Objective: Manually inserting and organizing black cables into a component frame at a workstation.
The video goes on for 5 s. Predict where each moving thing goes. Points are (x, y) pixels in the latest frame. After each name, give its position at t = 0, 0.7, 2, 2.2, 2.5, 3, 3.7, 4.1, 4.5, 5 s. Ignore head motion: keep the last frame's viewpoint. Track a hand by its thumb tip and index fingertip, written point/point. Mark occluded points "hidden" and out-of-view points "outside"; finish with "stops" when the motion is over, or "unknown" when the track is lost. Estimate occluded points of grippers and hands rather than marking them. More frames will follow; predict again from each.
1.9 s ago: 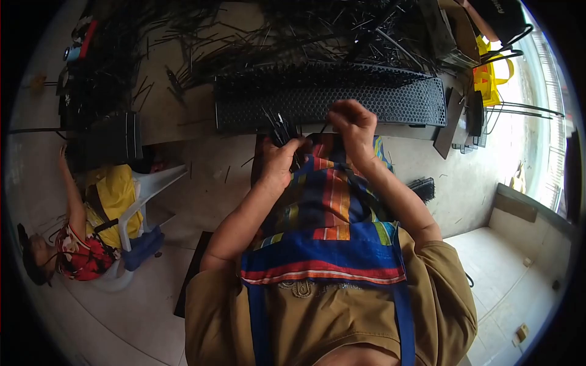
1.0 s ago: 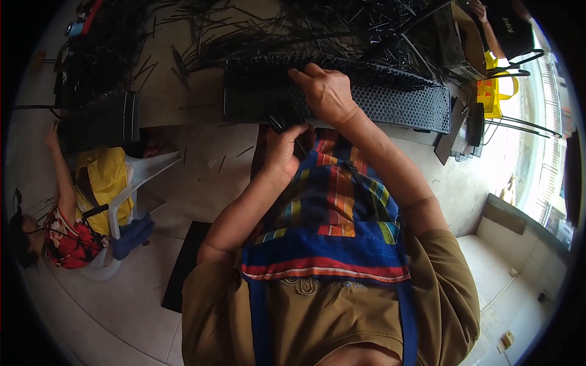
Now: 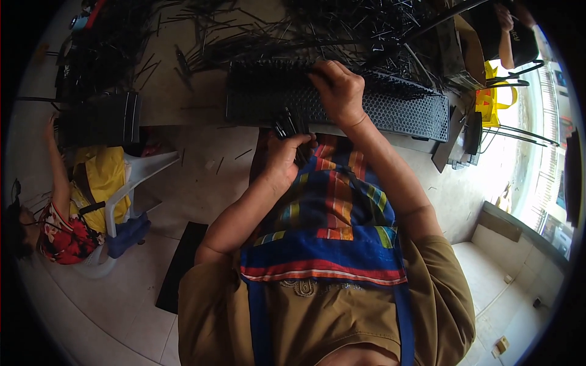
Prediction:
right hand: (315, 73)/(317, 68) (315, 86)/(311, 79) (325, 87)/(321, 80) (322, 90)/(318, 80) (325, 103)/(325, 98) (333, 76)/(336, 72) (321, 86)/(316, 76) (321, 90)/(313, 82) (325, 98)/(324, 82) (315, 87)/(317, 85)

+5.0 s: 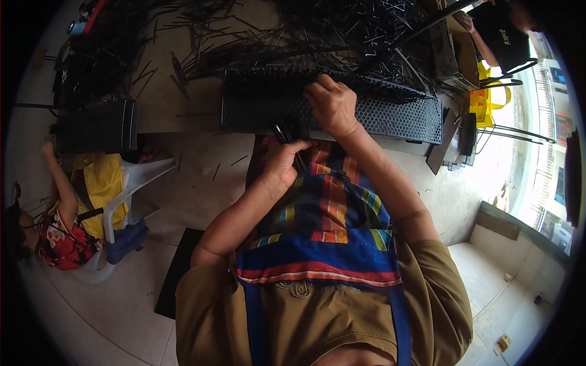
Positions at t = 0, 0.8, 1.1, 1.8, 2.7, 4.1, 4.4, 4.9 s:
bundle of thin black cables: (288, 138) (290, 132) (291, 132) (293, 139) (299, 138) stops
left hand: (309, 142)/(305, 131) (309, 136)/(306, 127) (310, 134)/(307, 128) (311, 143)/(309, 133) (317, 143)/(315, 134) (321, 143)/(319, 133) (321, 144)/(320, 135) (321, 138)/(317, 126)
right hand: (308, 94)/(309, 91) (335, 92)/(340, 87) (333, 84)/(336, 83) (319, 92)/(321, 89) (335, 89)/(336, 85) (346, 91)/(349, 90) (348, 91)/(352, 89) (335, 100)/(336, 94)

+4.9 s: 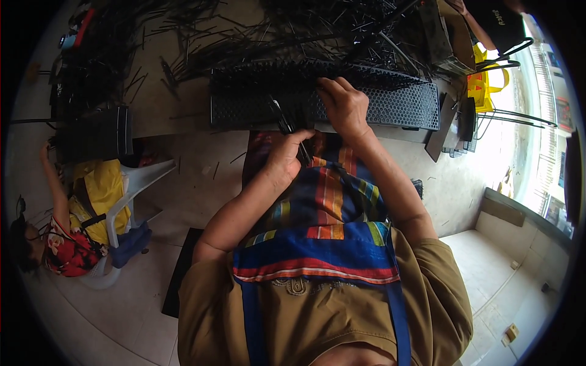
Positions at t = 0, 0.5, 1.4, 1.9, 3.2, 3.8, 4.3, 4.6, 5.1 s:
bundle of thin black cables: (292, 128) (294, 129) (297, 131) (303, 124) (306, 130) stops
left hand: (312, 130)/(307, 118) (313, 136)/(312, 127) (315, 136)/(312, 128) (319, 132)/(320, 125) (326, 138)/(327, 128) (320, 133)/(320, 129) (321, 135)/(321, 133) (321, 133)/(321, 130) (329, 135)/(327, 130)
right hand: (323, 90)/(324, 84) (345, 76)/(350, 73) (348, 82)/(353, 81) (350, 76)/(353, 73) (334, 115)/(333, 109) (349, 79)/(352, 78) (346, 84)/(350, 82) (331, 91)/(332, 86) (335, 112)/(336, 104)

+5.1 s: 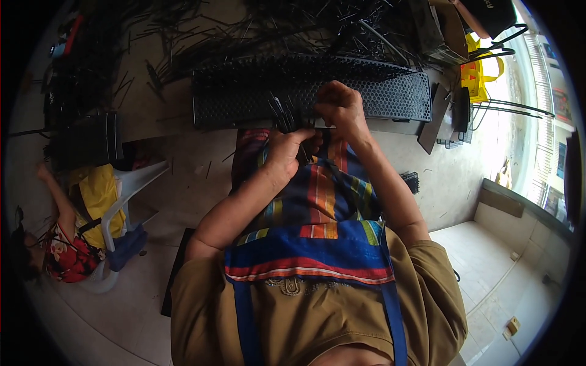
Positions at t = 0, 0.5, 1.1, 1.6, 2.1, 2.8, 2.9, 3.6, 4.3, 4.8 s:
bundle of thin black cables: (290, 124) (290, 125) (292, 128) (290, 124) (289, 119) (286, 127) (286, 127) (275, 132) (256, 131) (254, 132)
left hand: (314, 130)/(313, 125) (307, 128)/(306, 124) (310, 130)/(310, 127) (311, 128)/(310, 121) (313, 127)/(311, 120) (302, 133)/(304, 129) (303, 133)/(304, 129) (296, 132)/(297, 126) (271, 134)/(267, 126) (273, 131)/(268, 122)
right hand: (319, 106)/(321, 98) (332, 72)/(337, 68) (328, 76)/(330, 72) (326, 87)/(319, 78) (329, 97)/(332, 89) (338, 75)/(342, 72) (337, 75)/(341, 72) (302, 108)/(303, 97) (279, 77)/(279, 72) (264, 89)/(258, 85)

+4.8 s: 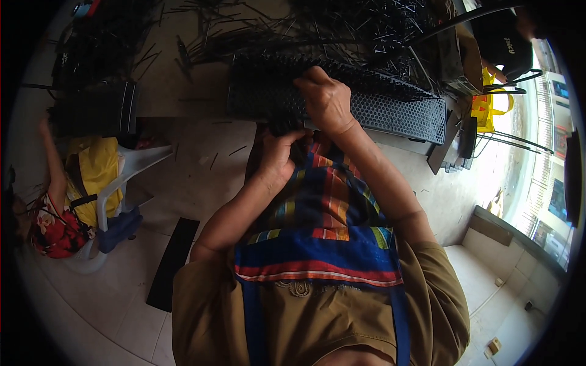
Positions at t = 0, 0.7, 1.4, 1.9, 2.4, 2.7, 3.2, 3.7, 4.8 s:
left hand: (305, 130)/(301, 121) (305, 131)/(303, 122) (307, 131)/(305, 124) (310, 130)/(307, 119) (308, 129)/(306, 123) (307, 127)/(307, 119) (313, 129)/(314, 121) stops
right hand: (305, 88)/(301, 83) (321, 75)/(326, 73) (307, 91)/(310, 86) (312, 102)/(314, 93) (322, 84)/(324, 78) (321, 92)/(311, 80) (326, 98)/(323, 82) (341, 79)/(346, 77) (339, 96)/(344, 91)

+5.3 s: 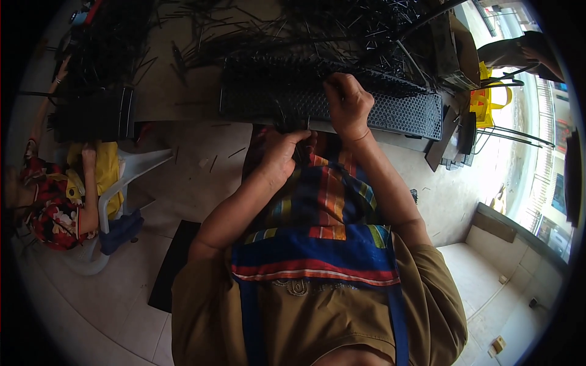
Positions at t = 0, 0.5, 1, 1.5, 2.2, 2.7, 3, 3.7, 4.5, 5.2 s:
bundle of thin black cables: (293, 128) (292, 127) (294, 128) (289, 125) (297, 128) (300, 130) (300, 127) (302, 128) stops
left hand: (309, 131)/(307, 124) (310, 131)/(307, 124) (310, 130)/(308, 119) (308, 127)/(306, 120) (313, 133)/(315, 130) stops
right hand: (329, 82)/(332, 78) (329, 82)/(332, 79) (323, 91)/(324, 85) (333, 101)/(336, 98) (333, 78)/(338, 78) (320, 89)/(323, 87) (319, 82)/(324, 79) (347, 86)/(352, 81) (341, 91)/(342, 89) (384, 147)/(385, 146)

